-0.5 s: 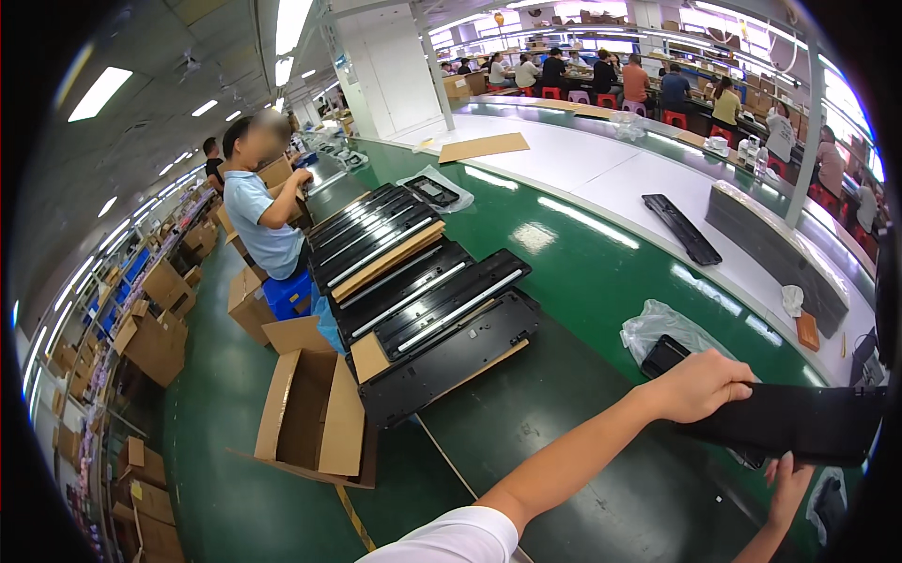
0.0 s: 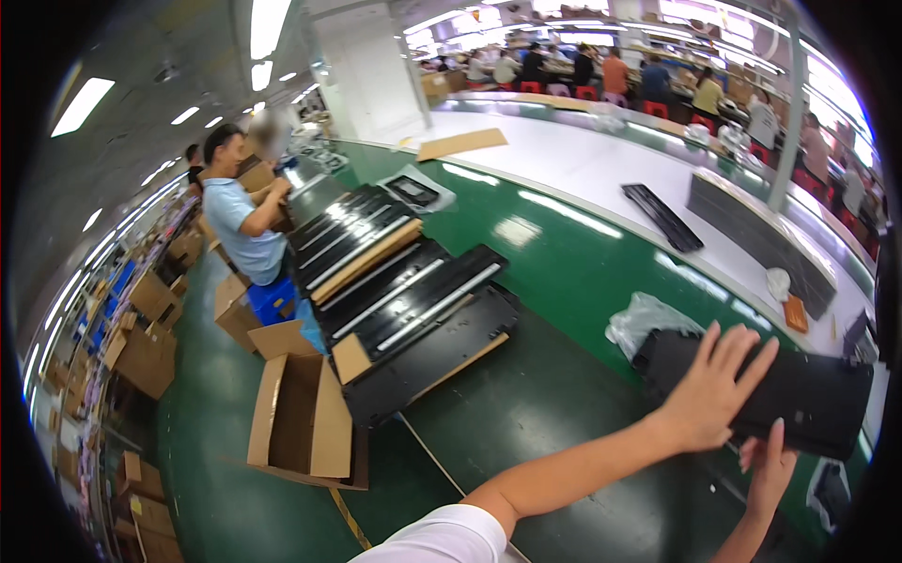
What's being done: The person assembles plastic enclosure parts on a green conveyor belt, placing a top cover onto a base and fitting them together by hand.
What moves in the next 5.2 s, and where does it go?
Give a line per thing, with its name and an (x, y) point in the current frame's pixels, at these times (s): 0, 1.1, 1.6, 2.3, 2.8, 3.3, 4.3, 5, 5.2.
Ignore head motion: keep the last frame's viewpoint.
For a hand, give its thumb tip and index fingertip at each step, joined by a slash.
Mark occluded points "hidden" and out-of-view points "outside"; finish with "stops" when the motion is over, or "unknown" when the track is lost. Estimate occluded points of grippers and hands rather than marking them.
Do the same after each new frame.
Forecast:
black plastic enclosure cover: (757, 391) (708, 211) (714, 226) (712, 270) (758, 326) (738, 376) (726, 411) (730, 410) (740, 409)
short black cable with white connector: hidden hidden hidden (788, 391) (801, 400) (804, 406) (812, 419) stops
left hand: (737, 420)/(766, 333) (681, 301)/(662, 233) (681, 310)/(669, 241) (686, 337)/(693, 280) (721, 363)/(750, 315) (713, 378)/(763, 350) (713, 430)/(740, 391) (706, 407)/(724, 383) (703, 383)/(713, 365)
right hand: (774, 423)/(769, 413) (752, 418)/(757, 409) (754, 419)/(755, 413) (776, 398)/(776, 389) (777, 396)/(773, 399) (770, 410)/(775, 401) (786, 440)/(784, 432) (778, 451)/(781, 437) (790, 445)/(787, 439)

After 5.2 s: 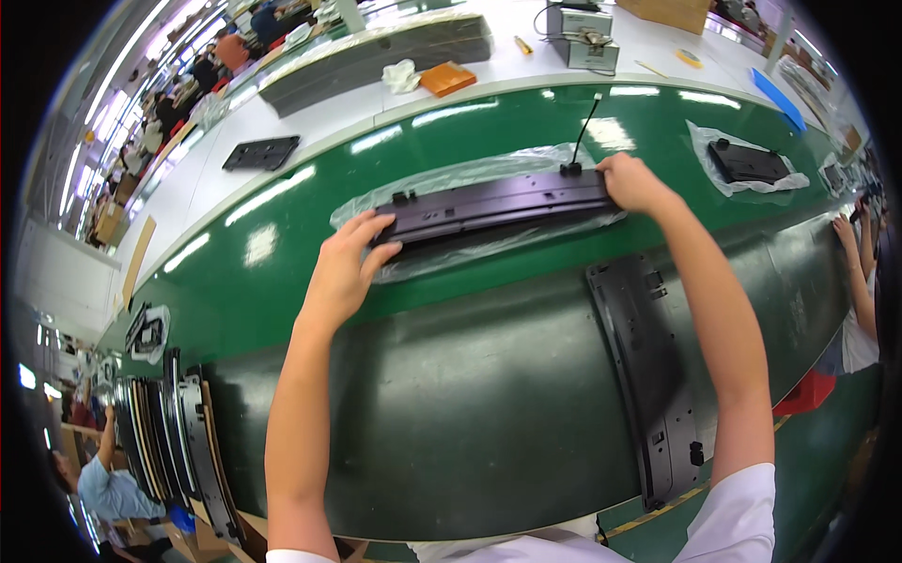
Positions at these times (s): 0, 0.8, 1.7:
black plastic enclosure cover: (493, 204) (500, 200) (505, 220)
left hand: (391, 246)/(386, 217) (399, 225)/(394, 211) (392, 306)/(376, 264)
right hand: (609, 172)/(599, 169) (615, 168)/(605, 175) (585, 170)/(588, 156)

